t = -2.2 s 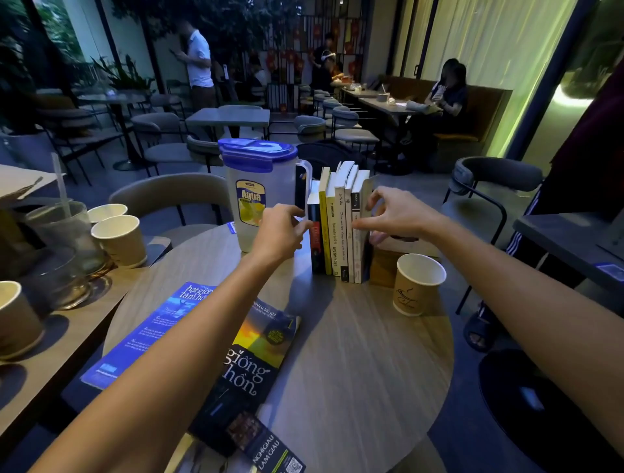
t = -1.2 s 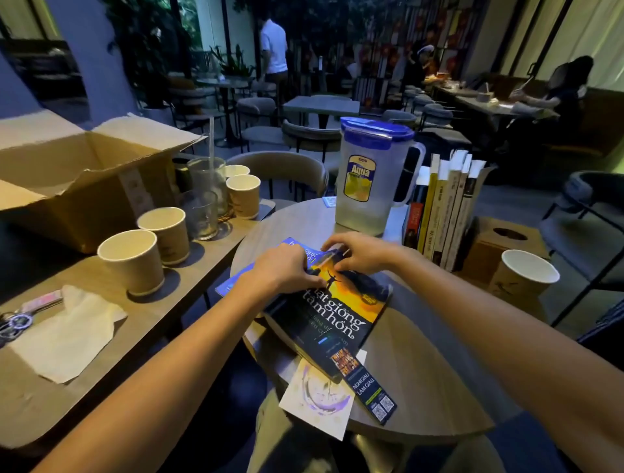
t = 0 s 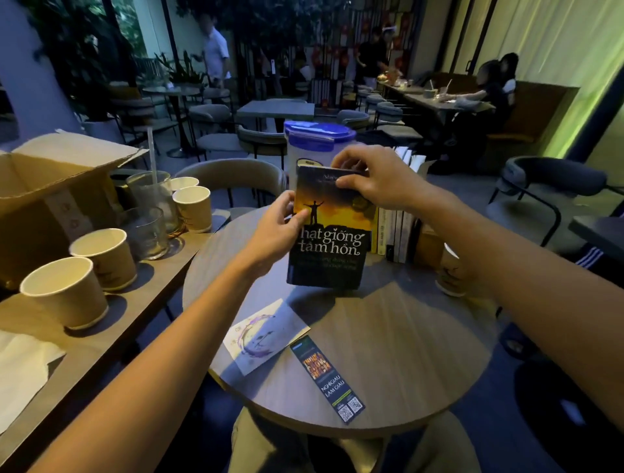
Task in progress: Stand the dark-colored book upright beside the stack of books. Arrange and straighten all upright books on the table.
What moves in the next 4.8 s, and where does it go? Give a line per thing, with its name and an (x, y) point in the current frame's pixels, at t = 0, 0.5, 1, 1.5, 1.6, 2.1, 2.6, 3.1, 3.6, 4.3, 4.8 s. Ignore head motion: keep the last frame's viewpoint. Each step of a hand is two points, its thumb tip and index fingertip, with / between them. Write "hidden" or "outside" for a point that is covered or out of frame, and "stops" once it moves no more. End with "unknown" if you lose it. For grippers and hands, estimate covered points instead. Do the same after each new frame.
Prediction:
dark paperback book with sunset cover: (331, 229) (339, 235) (418, 161) (428, 171) (430, 171) (428, 190) (423, 208) (424, 210) (421, 210) (413, 209) (413, 208)
row of upright books: (396, 222) (396, 222) (396, 222) (396, 222) (396, 222) (396, 222) (396, 222) (396, 222) (400, 195) (394, 193) (394, 193)
left hand: (306, 211)/(312, 201) (316, 231)/(321, 219) (404, 170)/(401, 151) (432, 197)/(428, 176) (432, 196)/(428, 178) (436, 201)/(430, 195) (425, 216)/(420, 215) (374, 204)/(357, 189) (378, 219)/(361, 170) (369, 209)/(361, 171) (375, 218)/(361, 171)
right hand: (339, 181)/(332, 170) (364, 200)/(351, 183) (448, 112)/(432, 91) (442, 167)/(446, 147) (433, 191)/(435, 171) (428, 210)/(422, 207) (427, 205)/(421, 205) (428, 222)/(433, 203) (411, 226)/(418, 207) (403, 226)/(412, 200) (397, 221)/(403, 205)

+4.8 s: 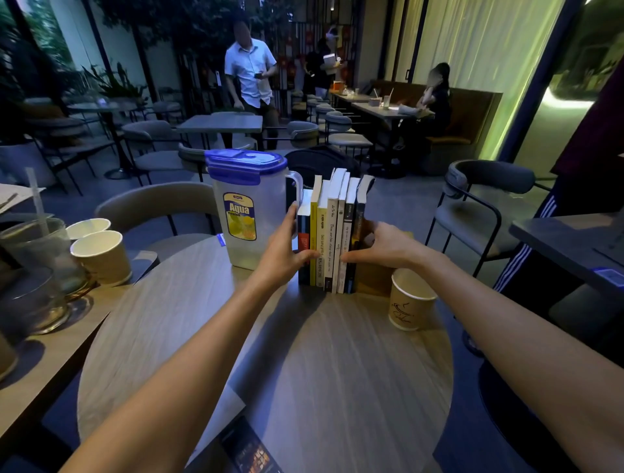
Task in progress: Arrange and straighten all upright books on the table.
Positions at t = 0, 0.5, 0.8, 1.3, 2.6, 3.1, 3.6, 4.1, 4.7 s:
row of upright books: (327, 234) (325, 234) (321, 234) (317, 231) (313, 222) (312, 218) (312, 217) (314, 221) (313, 224)
left hand: (317, 252)/(297, 201) (331, 256)/(298, 219) (330, 254)/(290, 217) (328, 253)/(296, 209) (331, 243)/(289, 205) (331, 245)/(295, 203) (325, 232)/(320, 195) (323, 225)/(320, 203) (311, 233)/(318, 192)
right hand: (341, 255)/(347, 233) (364, 263)/(359, 235) (361, 238)/(360, 209) (346, 246)/(344, 214) (332, 174)/(335, 195) (333, 171)/(334, 191) (351, 181)/(367, 166) (337, 239)/(341, 214) (339, 244)/(344, 211)

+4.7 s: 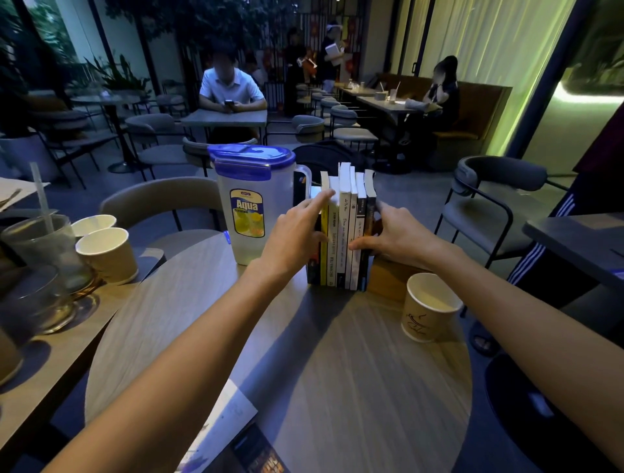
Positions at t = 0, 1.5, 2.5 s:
left hand: (323, 233)/(331, 190) (314, 249)/(313, 206) (313, 250)/(306, 206)
right hand: (352, 244)/(357, 210) (363, 263)/(366, 224) (372, 269)/(370, 236)

